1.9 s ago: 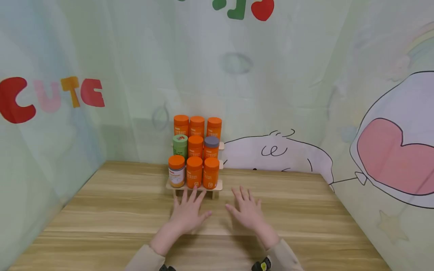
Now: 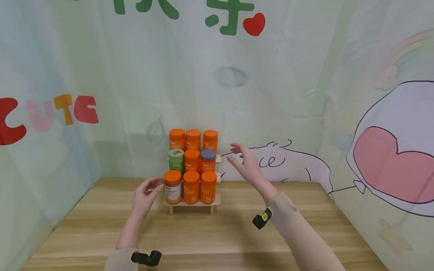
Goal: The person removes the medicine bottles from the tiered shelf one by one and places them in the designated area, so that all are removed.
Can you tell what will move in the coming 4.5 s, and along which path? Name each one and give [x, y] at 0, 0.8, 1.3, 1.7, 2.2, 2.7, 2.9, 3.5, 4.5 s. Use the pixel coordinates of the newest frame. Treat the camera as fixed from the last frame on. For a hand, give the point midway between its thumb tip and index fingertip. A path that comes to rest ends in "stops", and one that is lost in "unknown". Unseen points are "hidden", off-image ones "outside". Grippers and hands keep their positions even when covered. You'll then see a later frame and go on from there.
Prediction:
orange medicine bottle with orange cap: [210, 143] [210, 143] [210, 143] [210, 143] [210, 143] [211, 142] [213, 140] [231, 141] [238, 170]
left hand: [157, 180] [155, 189] [156, 192] [158, 194] stops
right hand: [221, 150] [212, 133] [205, 133] [203, 135] [202, 138] [203, 137] [206, 134] [223, 134] [231, 162]

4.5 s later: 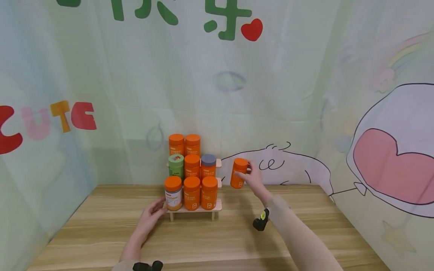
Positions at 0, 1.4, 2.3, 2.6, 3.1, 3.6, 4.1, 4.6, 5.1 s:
orange medicine bottle with orange cap: [239, 173] [231, 191] stops
right hand: [231, 165] [223, 183] [223, 184] [228, 176] [222, 153] [203, 139] [190, 137] [186, 140] [185, 141]

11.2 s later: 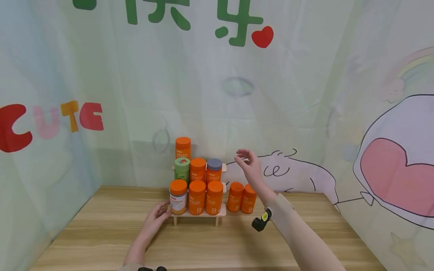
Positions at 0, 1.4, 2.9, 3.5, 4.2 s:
orange medicine bottle with orange cap: [183, 150] [183, 150] [184, 152] [189, 146] [207, 140]
right hand: [229, 153] [179, 134] [174, 146] [181, 140] [199, 133]

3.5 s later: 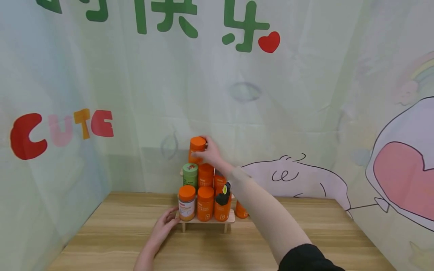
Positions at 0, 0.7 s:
orange medicine bottle with orange cap: [197, 151] [215, 145]
right hand: [189, 144] [206, 138]

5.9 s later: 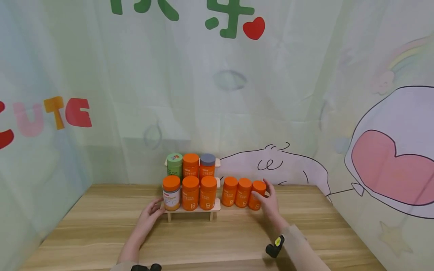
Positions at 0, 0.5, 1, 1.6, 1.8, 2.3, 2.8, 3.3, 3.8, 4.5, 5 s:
orange medicine bottle with gray-blue cap: [207, 168] [207, 168] [207, 168] [207, 168] [207, 168] [208, 168] [208, 168] [210, 168] [217, 166] [241, 166] [265, 168]
right hand: [250, 184] [252, 171] [235, 156] [210, 155] [205, 157] [199, 161] [199, 161] [201, 160] [209, 158] [232, 157] [256, 158]

